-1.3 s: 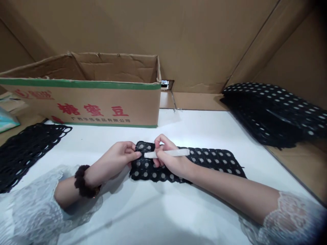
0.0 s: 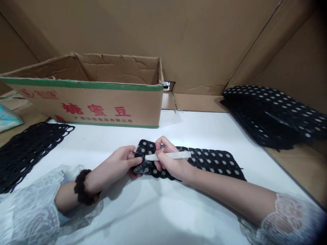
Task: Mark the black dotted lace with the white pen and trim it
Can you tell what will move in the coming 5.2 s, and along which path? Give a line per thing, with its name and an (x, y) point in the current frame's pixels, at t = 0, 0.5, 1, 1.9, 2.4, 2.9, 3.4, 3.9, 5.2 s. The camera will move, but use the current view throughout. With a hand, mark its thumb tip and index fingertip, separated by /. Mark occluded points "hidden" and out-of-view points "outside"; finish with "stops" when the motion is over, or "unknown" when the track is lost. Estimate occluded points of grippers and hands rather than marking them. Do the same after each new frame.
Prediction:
white pen: (168, 156) (167, 157) (161, 166) (167, 153) (160, 167) (173, 153) (171, 158) (175, 151) (174, 148)
right hand: (159, 154)/(159, 151) (158, 154)/(158, 151) (153, 159)/(149, 151) (158, 153)/(158, 148) (152, 157)/(150, 155) (164, 153)/(165, 148) (161, 156)/(160, 153) (166, 149)/(168, 145) (164, 144)/(168, 140)

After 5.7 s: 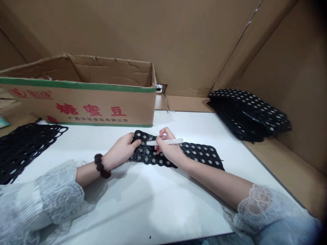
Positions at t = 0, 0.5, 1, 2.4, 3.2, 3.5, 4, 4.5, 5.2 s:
white pen: (165, 142) (160, 148) (165, 138) (172, 138) (163, 154) (172, 140) (169, 144) (167, 152) (178, 146)
left hand: (143, 140)/(141, 143) (146, 146)/(146, 150) (145, 136)/(141, 139) (139, 135)/(139, 140) (150, 145)/(146, 150) (146, 136)/(143, 144) (149, 148)/(139, 153) (153, 143)/(151, 150) (154, 148)/(150, 146)
right hand: (158, 138)/(161, 136) (153, 142)/(154, 142) (159, 134)/(162, 133) (166, 135)/(169, 134) (156, 143)/(157, 143) (163, 137)/(166, 135) (161, 140)/(163, 138) (160, 139)/(158, 138) (165, 145)/(168, 145)

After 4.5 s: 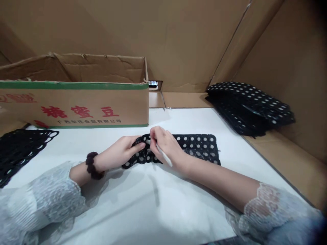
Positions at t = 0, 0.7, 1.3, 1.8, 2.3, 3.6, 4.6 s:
white pen: (162, 153) (173, 146) (172, 150) (168, 150) (172, 148) (175, 140) (174, 143)
black dotted lace strip: (172, 149) (176, 149) (177, 149) (180, 149) (177, 149) (167, 151) (169, 155)
left hand: (147, 144)/(145, 151) (147, 149)/(144, 147) (146, 148)/(142, 155) (147, 149)/(146, 151) (144, 144)/(142, 148) (140, 147)/(131, 156) (150, 140)/(146, 144)
right hand: (154, 140)/(152, 139) (160, 145)/(164, 145) (160, 150)/(163, 149) (159, 147)/(161, 148) (159, 151)/(162, 150) (163, 135)/(168, 139) (162, 140)/(164, 141)

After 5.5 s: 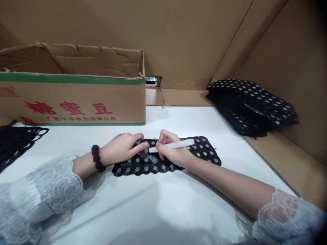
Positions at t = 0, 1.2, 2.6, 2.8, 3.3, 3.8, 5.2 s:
white pen: (172, 146) (173, 151) (172, 154) (172, 156) (172, 154) (167, 173) (174, 151)
black dotted lace strip: (167, 155) (167, 155) (165, 156) (163, 157) (164, 156) (170, 155) (160, 164)
left hand: (147, 145)/(140, 147) (145, 148)/(141, 149) (141, 168)/(139, 162) (141, 166)/(138, 164) (143, 166)/(141, 168) (145, 168)/(147, 172) (150, 151)/(142, 154)
right hand: (158, 144)/(163, 144) (156, 151)/(163, 152) (158, 159)/(160, 157) (158, 159)/(161, 157) (156, 157)/(161, 156) (152, 166)/(158, 167) (160, 146)/(164, 149)

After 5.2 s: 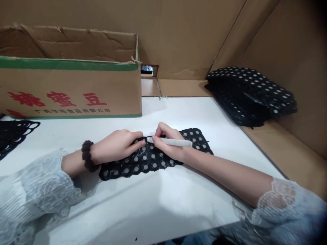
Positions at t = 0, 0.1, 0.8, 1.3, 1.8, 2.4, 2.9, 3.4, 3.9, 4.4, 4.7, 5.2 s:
white pen: (170, 142) (168, 143) (171, 141) (178, 137) (177, 136) (171, 144) (174, 138) (168, 134) (167, 134) (166, 131) (166, 134) (171, 136)
black dotted lace strip: (156, 154) (156, 154) (161, 151) (161, 149) (160, 150) (164, 149) (160, 149) (161, 147) stops
left hand: (146, 142)/(139, 145) (146, 142)/(139, 147) (149, 141)/(143, 139) (153, 147)/(146, 144) (149, 143)/(143, 145) (151, 142)/(148, 144) (146, 142)/(138, 136) (145, 162)/(139, 155) (136, 152)/(136, 157) (147, 152)/(141, 153) (147, 150)/(141, 151) (144, 159)/(136, 160)
right hand: (155, 137)/(160, 140) (154, 138)/(157, 142) (159, 135)/(157, 135) (162, 136)/(163, 135) (160, 136)/(164, 138) (157, 142)/(158, 142) (157, 137)/(162, 141) (157, 137)/(163, 138) (158, 137)/(162, 138) (158, 136)/(162, 138) (157, 139)/(161, 139) (160, 138)/(166, 139)

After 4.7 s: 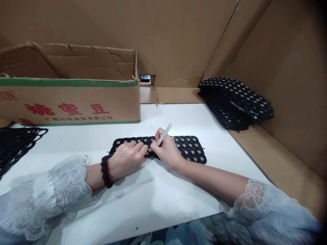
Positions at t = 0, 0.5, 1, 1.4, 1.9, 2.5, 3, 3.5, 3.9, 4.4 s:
white pen: (162, 138) (166, 140) (164, 140) (162, 142) (172, 139) (171, 142) (168, 144) (171, 139) (175, 143) (175, 148)
left hand: (146, 153)/(141, 154) (143, 161)/(136, 162) (145, 161)/(138, 163) (143, 158)/(138, 162) (148, 162)/(141, 161) (151, 161)/(146, 162) (150, 156)/(146, 162) (151, 142)/(153, 135) (150, 144)/(152, 140) (151, 142)/(150, 142)
right hand: (154, 143)/(158, 143) (157, 142)/(162, 143) (156, 145)/(160, 145) (155, 148)/(159, 148) (164, 141)/(168, 142) (163, 146)/(168, 146) (161, 148)/(164, 148) (165, 136)/(166, 135) (169, 143)/(169, 141) (167, 146)/(166, 145)

